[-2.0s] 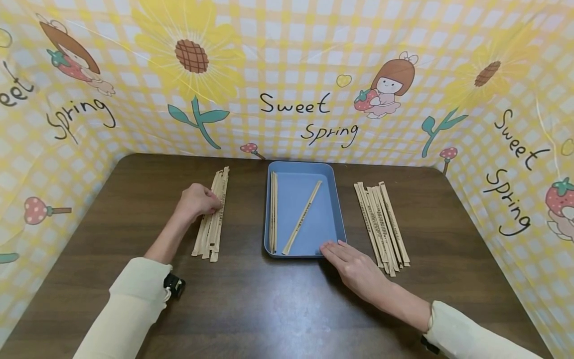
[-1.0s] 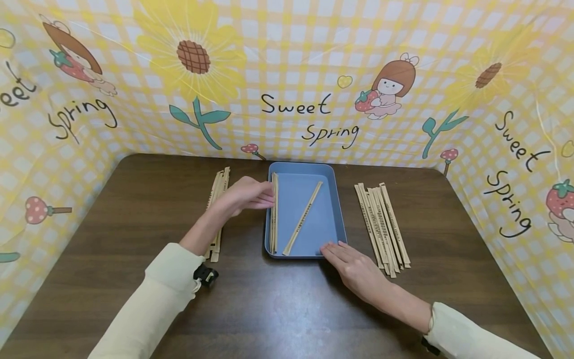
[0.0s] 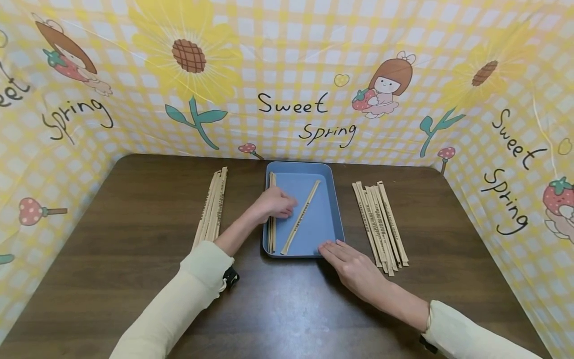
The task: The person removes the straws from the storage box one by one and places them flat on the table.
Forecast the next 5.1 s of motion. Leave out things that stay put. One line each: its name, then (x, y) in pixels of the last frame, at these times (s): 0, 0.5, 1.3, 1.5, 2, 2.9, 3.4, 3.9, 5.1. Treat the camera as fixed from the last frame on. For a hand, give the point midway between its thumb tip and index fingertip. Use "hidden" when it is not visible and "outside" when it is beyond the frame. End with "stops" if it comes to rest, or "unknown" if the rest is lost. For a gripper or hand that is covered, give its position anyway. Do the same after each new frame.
paper-wrapped straw: (300, 217) (300, 217) (301, 217) (301, 217) (293, 207) (248, 197) (226, 199) (214, 207) hidden
left hand: (287, 204) (291, 215) (290, 218) (290, 217) (283, 205) (240, 195) (218, 201) (206, 205) (218, 195)

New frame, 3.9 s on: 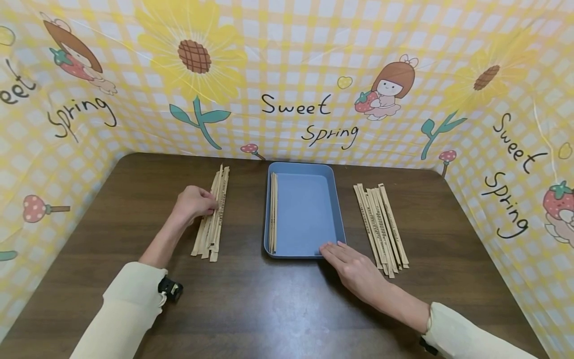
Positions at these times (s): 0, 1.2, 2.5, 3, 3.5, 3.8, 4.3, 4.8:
paper-wrapped straw: (276, 213) (276, 213) (276, 213) (280, 215) (286, 215) (290, 214) (293, 214) (298, 216)
left hand: (209, 204) (220, 194) (278, 194) (281, 195) (284, 195) (285, 195) (280, 204) (287, 213)

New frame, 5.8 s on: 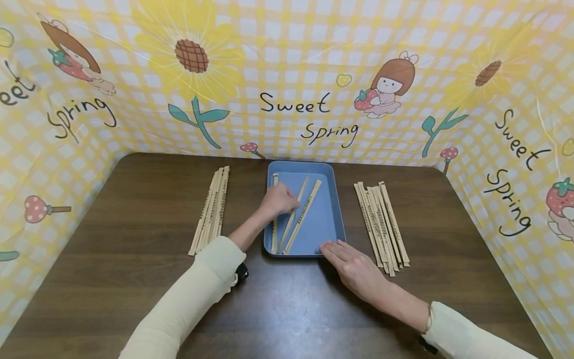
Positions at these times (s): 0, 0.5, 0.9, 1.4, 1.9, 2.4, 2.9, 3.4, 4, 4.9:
paper-wrapped straw: (294, 212) (283, 198) (265, 197) (237, 201) (219, 205) (217, 208) (220, 209) hidden hidden hidden
left hand: (285, 208) (275, 191) (256, 189) (229, 193) (210, 198) (205, 204) (204, 205) (243, 191) (269, 198) (278, 201)

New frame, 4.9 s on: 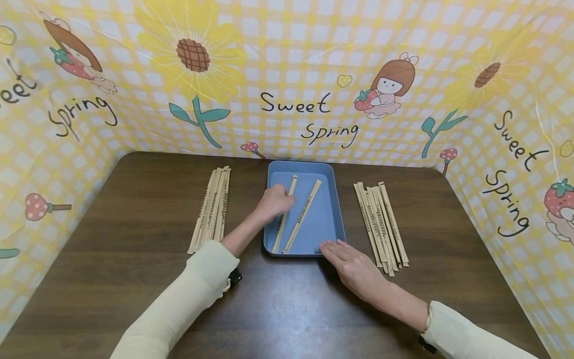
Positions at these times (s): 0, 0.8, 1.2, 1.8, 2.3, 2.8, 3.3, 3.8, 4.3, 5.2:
paper-wrapped straw: (285, 213) (294, 216) (295, 216) (284, 201) (261, 196) (235, 199) (217, 204) (212, 208) (213, 209) hidden
left hand: (279, 200) (283, 209) (285, 212) (274, 198) (253, 190) (227, 193) (206, 200) (200, 206) (197, 206) (254, 185)

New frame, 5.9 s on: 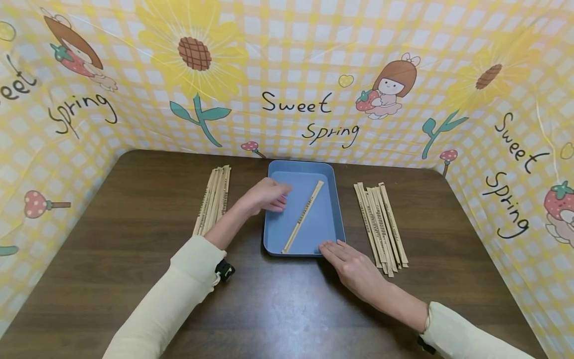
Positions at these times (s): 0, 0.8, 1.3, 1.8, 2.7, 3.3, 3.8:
paper-wrapped straw: (303, 216) (303, 216) (304, 217) (304, 213) (272, 195) (244, 194) hidden
left hand: (279, 192) (293, 213) (292, 215) (291, 212) (264, 192) (235, 192) unknown

